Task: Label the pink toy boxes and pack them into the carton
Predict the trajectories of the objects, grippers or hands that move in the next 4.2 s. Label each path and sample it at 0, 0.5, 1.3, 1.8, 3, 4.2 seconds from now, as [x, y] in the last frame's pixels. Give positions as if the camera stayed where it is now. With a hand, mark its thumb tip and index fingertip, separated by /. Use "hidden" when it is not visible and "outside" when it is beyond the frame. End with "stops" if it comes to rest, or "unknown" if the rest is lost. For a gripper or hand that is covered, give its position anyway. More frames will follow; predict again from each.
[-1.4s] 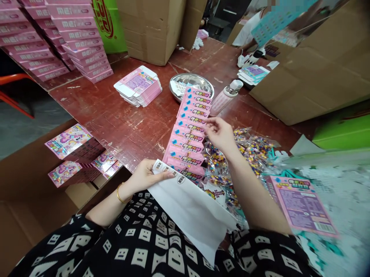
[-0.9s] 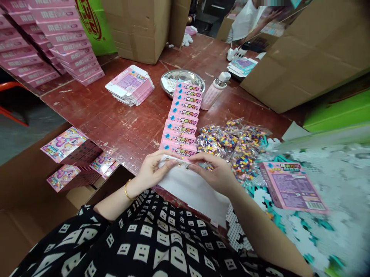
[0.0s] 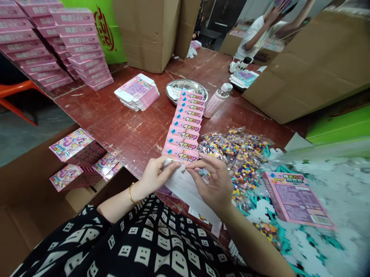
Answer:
white sticker backing sheet, nearly empty: [188, 189] [179, 193] [177, 186] [181, 190] [197, 205] [136, 157]
left hand: [180, 164]/[172, 172] [148, 148]/[147, 158] [150, 145]/[148, 156] [159, 151]/[156, 159] [178, 163]/[173, 169] [130, 137]/[128, 138]
right hand: [191, 171]/[200, 156] [190, 122]/[193, 107] [189, 116]/[191, 116] [196, 113]/[198, 101] [182, 164]/[184, 146] [193, 106]/[194, 99]

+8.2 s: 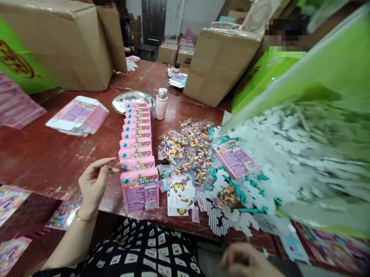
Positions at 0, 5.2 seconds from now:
left hand: [109, 163]/[112, 159] [111, 101]/[114, 80]
right hand: [231, 244]/[236, 251] [168, 158]/[165, 149]

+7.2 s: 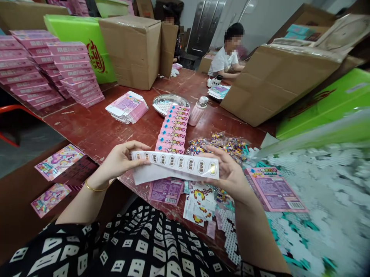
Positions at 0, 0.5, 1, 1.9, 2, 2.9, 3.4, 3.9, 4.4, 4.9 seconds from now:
white sheet of round stickers: [175, 166] [169, 164] [143, 143] [138, 131] [137, 133] [129, 131] [130, 131] [126, 132] [124, 129] [127, 130]
left hand: [151, 162]/[149, 150] [146, 155]/[138, 143] [151, 155]/[151, 143] [160, 135]/[152, 133] [160, 135]/[153, 133] [153, 130]/[147, 129] [156, 131]/[152, 130] [152, 128]/[146, 128] [136, 137]/[134, 134] [138, 139]/[135, 135]
right hand: [201, 178]/[203, 148] [197, 164]/[198, 165] [170, 159]/[170, 161] [170, 144]/[173, 145] [172, 142]/[173, 147] [170, 138]/[168, 136] [163, 136]/[174, 119] [166, 133]/[175, 112] [180, 106]/[183, 98] [179, 111]/[182, 99]

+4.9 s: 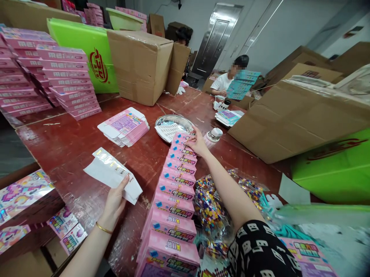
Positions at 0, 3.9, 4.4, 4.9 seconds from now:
white sheet of round stickers: [113, 175] [230, 209] stops
stack of pink toy boxes: [173, 204] [164, 250] [165, 239] [130, 191]
right hand: [186, 142]/[190, 128] [178, 161]/[179, 163] outside [170, 200]/[171, 194]

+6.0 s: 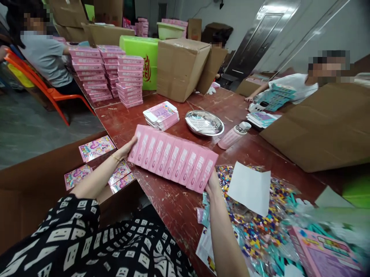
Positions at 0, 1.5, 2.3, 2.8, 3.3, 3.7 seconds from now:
stack of pink toy boxes: [172, 159] [163, 149] [222, 162] [200, 152] [199, 151] [197, 150]
left hand: [139, 137]/[146, 141] [132, 145]/[136, 146] unknown

